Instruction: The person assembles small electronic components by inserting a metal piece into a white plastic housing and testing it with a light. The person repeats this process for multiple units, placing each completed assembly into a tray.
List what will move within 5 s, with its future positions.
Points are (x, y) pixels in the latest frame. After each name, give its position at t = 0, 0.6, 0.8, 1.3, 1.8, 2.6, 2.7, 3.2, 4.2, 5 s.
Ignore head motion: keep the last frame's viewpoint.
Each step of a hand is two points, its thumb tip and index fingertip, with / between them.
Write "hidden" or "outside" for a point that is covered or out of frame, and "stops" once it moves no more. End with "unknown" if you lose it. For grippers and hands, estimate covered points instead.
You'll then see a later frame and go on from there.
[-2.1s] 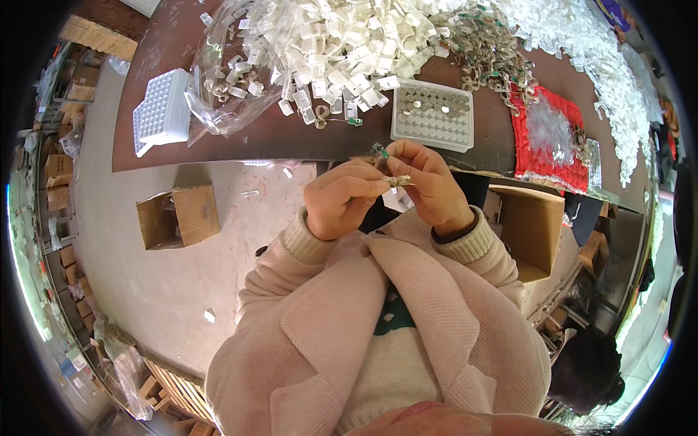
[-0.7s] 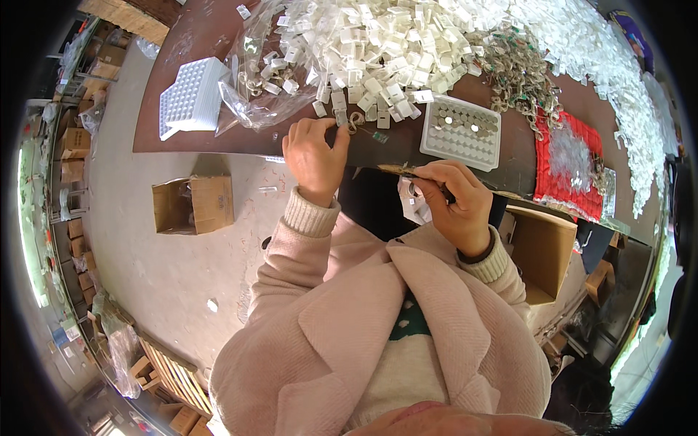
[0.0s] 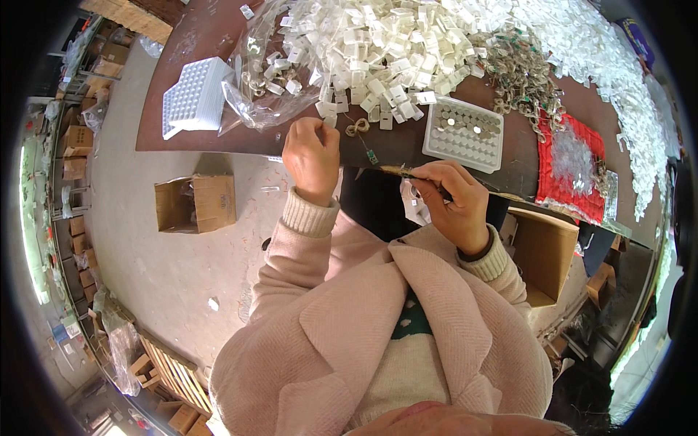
coiled light wire with green circuit board: (420, 183) (433, 180) (438, 182) (450, 187) (441, 195) (437, 190) (441, 192) (434, 187) (433, 192) (442, 235)
white hinged plastic housing: (329, 120) (408, 155) (409, 155) (403, 163) (396, 150) (395, 146) (397, 148) (403, 147) (428, 148) (458, 186)
left hand: (326, 125)/(320, 123) (409, 168)/(409, 139) (407, 174)/(404, 155) (408, 180)/(399, 160) (400, 175)/(387, 163) (391, 167)/(381, 158) (393, 168)/(382, 158) (393, 161)/(387, 151) (413, 159)/(415, 148) (434, 191)/(441, 188)
right hand: (419, 179)/(419, 171) (437, 180)/(439, 164) (444, 180)/(446, 165) (424, 178)/(428, 167) (415, 183)/(415, 167) (414, 178)/(422, 153) (417, 176)/(426, 154) (424, 181)/(425, 160) (457, 156)/(461, 145) (469, 201)/(466, 191)

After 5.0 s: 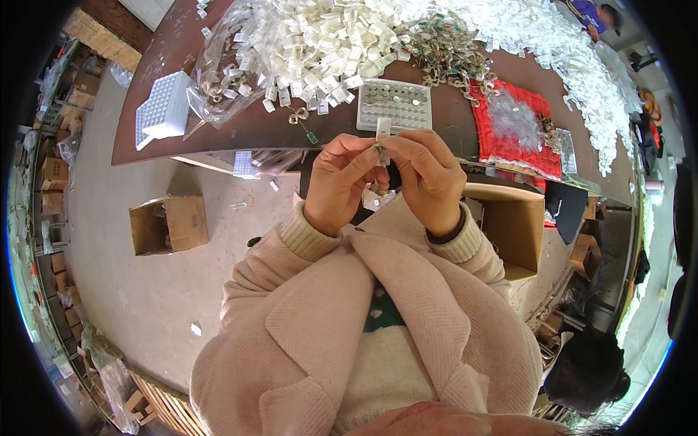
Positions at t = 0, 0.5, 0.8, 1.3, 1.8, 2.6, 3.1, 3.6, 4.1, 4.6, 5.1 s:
coiled light wire with green circuit board: (378, 189) (385, 173) (383, 160) (379, 160) (368, 169) (380, 175) (401, 178) (401, 180) (405, 178) (395, 171) (390, 173)
white hinged plastic housing: (383, 140) (381, 128) (381, 119) (387, 122) (383, 129) (372, 136) (398, 147) (399, 149) (402, 149) (398, 147) (393, 148)
left hand: (363, 149)/(368, 145) (368, 135)/(371, 131) (369, 125)/(371, 122) (373, 130)/(375, 126) (366, 134)/(372, 132) (358, 131)/(373, 130) (385, 139)/(393, 144) (389, 137)/(394, 147) (390, 144)/(396, 138) (385, 146)/(389, 135) (380, 145)/(382, 138)
right hand: (397, 152)/(387, 138) (427, 113)/(426, 101) (421, 110)/(417, 98) (395, 131)/(394, 120) (394, 130)/(394, 117) (388, 144)/(384, 130) (458, 149)/(462, 133) (502, 148)/(505, 146) (470, 137)/(468, 134) (409, 144)/(410, 136) (406, 146)/(406, 142)

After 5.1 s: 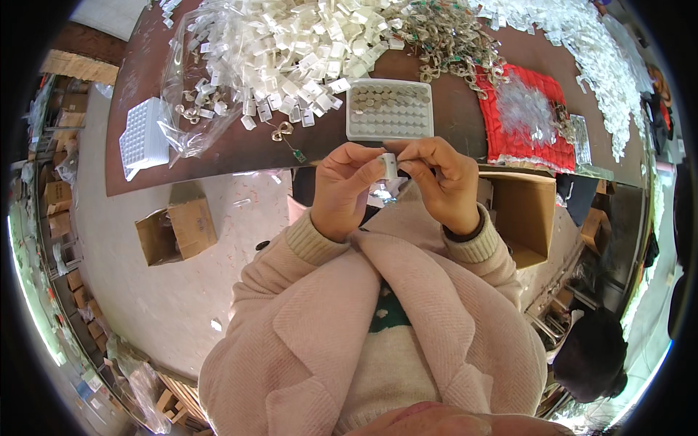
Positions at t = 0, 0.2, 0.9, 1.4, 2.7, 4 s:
coiled light wire with green circuit board: (282, 131) (282, 131) (282, 145) (334, 168) (366, 162) (401, 150)
left hand: (374, 164)/(376, 154) (368, 161)/(371, 152) (293, 159)/(296, 145) (329, 166)/(331, 157) (291, 110)/(280, 108) (344, 161)/(342, 137)
right hand: (403, 163)/(403, 159) (398, 163)/(396, 154) (371, 166)/(366, 152) (349, 174)/(343, 154) (378, 159)/(373, 146) (368, 144)/(368, 130)

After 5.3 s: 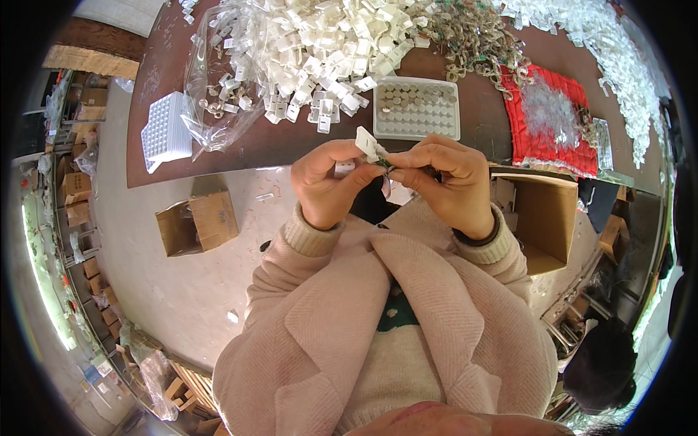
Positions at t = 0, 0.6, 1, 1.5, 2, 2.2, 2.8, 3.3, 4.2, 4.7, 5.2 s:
coiled light wire with green circuit board: (420, 172) (412, 167) (409, 163) (406, 166) (414, 163) (416, 159) (393, 168) (378, 176) (364, 169) stops
white hinged plastic housing: (371, 147) (361, 135) (356, 137) (354, 138) (364, 145) (365, 148) (355, 134) (357, 131) (349, 128) stops
left hand: (373, 167)/(362, 152) (365, 158)/(347, 145) (368, 158)/(347, 151) (365, 160)/(342, 155) (373, 164)/(353, 158) (369, 165)/(351, 158) (344, 147)/(348, 147) (335, 138)/(351, 136) (339, 142)/(336, 134) (341, 139)/(339, 131) (340, 137)/(339, 129)
right hand: (396, 174)/(392, 156) (387, 166)/(392, 142) (382, 161)/(391, 138) (381, 164)/(391, 136) (386, 165)/(396, 142) (389, 165)/(397, 137) (372, 165)/(387, 144) (417, 151)/(414, 137) (397, 108)/(391, 96) (392, 112)/(385, 97) (395, 119)/(382, 103)

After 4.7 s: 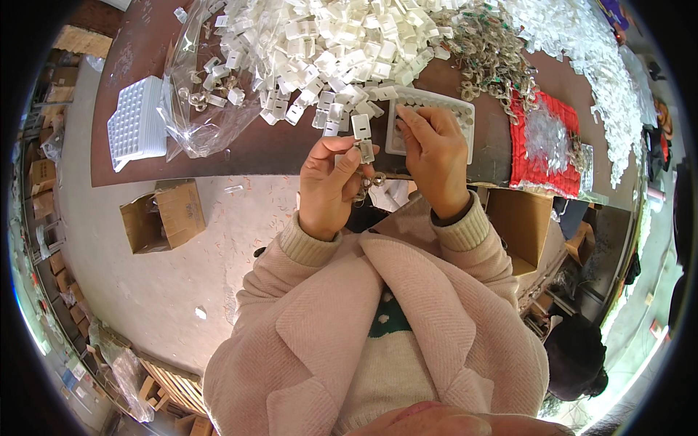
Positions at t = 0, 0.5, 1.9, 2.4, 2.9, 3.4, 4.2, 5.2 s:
coiled light wire with green circuit board: (370, 185) (370, 184) (389, 192) (383, 184) (387, 185) (394, 197) (392, 197) (379, 199)
white hinged plastic housing: (363, 138) (363, 138) (390, 144) (374, 138) (380, 139) (393, 148) (384, 151) (376, 168)
left hand: (349, 151)/(348, 142) (350, 149)/(349, 140) (374, 159)/(373, 150) (361, 150)/(360, 143) (367, 150)/(367, 144) (376, 160)/(377, 153) (367, 156)/(373, 149) (359, 159)/(381, 150)
right hand: (406, 126)/(402, 109) (408, 134)/(400, 116) (411, 162)/(406, 148) (428, 135)/(427, 118) (429, 142)/(431, 134) (411, 156)/(411, 150) (400, 163)/(400, 145) (396, 184)/(396, 175)

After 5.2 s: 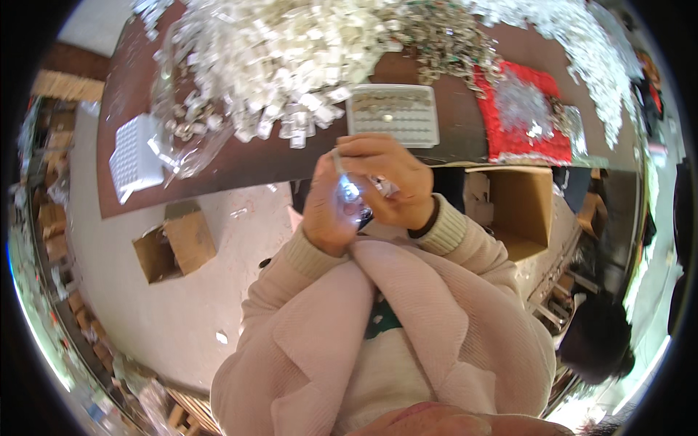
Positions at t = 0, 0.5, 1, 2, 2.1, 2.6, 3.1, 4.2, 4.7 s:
coiled light wire with green circuit board: (350, 193) (367, 198) (371, 195) (373, 195) (368, 198) (348, 193) (331, 181) (354, 196) (368, 201)
white hinged plastic housing: (338, 162) (357, 166) (364, 164) (376, 169) (374, 170) (327, 164) hidden hidden hidden
white hinged plastic housing: hidden hidden hidden hidden hidden hidden (331, 103) (349, 153) (362, 156)
coiled light wire with green circuit board: hidden hidden hidden hidden hidden hidden hidden (459, 38) (466, 110)
left hand: (324, 158)/(345, 147) (338, 158)/(353, 157) (350, 156)/(361, 156) (368, 170)/(365, 158) (368, 171)/(365, 159) (317, 157)/(327, 146) (308, 144)/(320, 137) (342, 164)/(346, 152) (356, 166)/(364, 156)
right hand: (356, 173)/(350, 163) (508, 134)/(510, 127) (518, 138)/(519, 135) (396, 168)/(392, 152) (399, 167)/(398, 159) (372, 127)/(374, 118) (362, 95)/(348, 88) (460, 39)/(458, 32) (487, 100)/(491, 92)

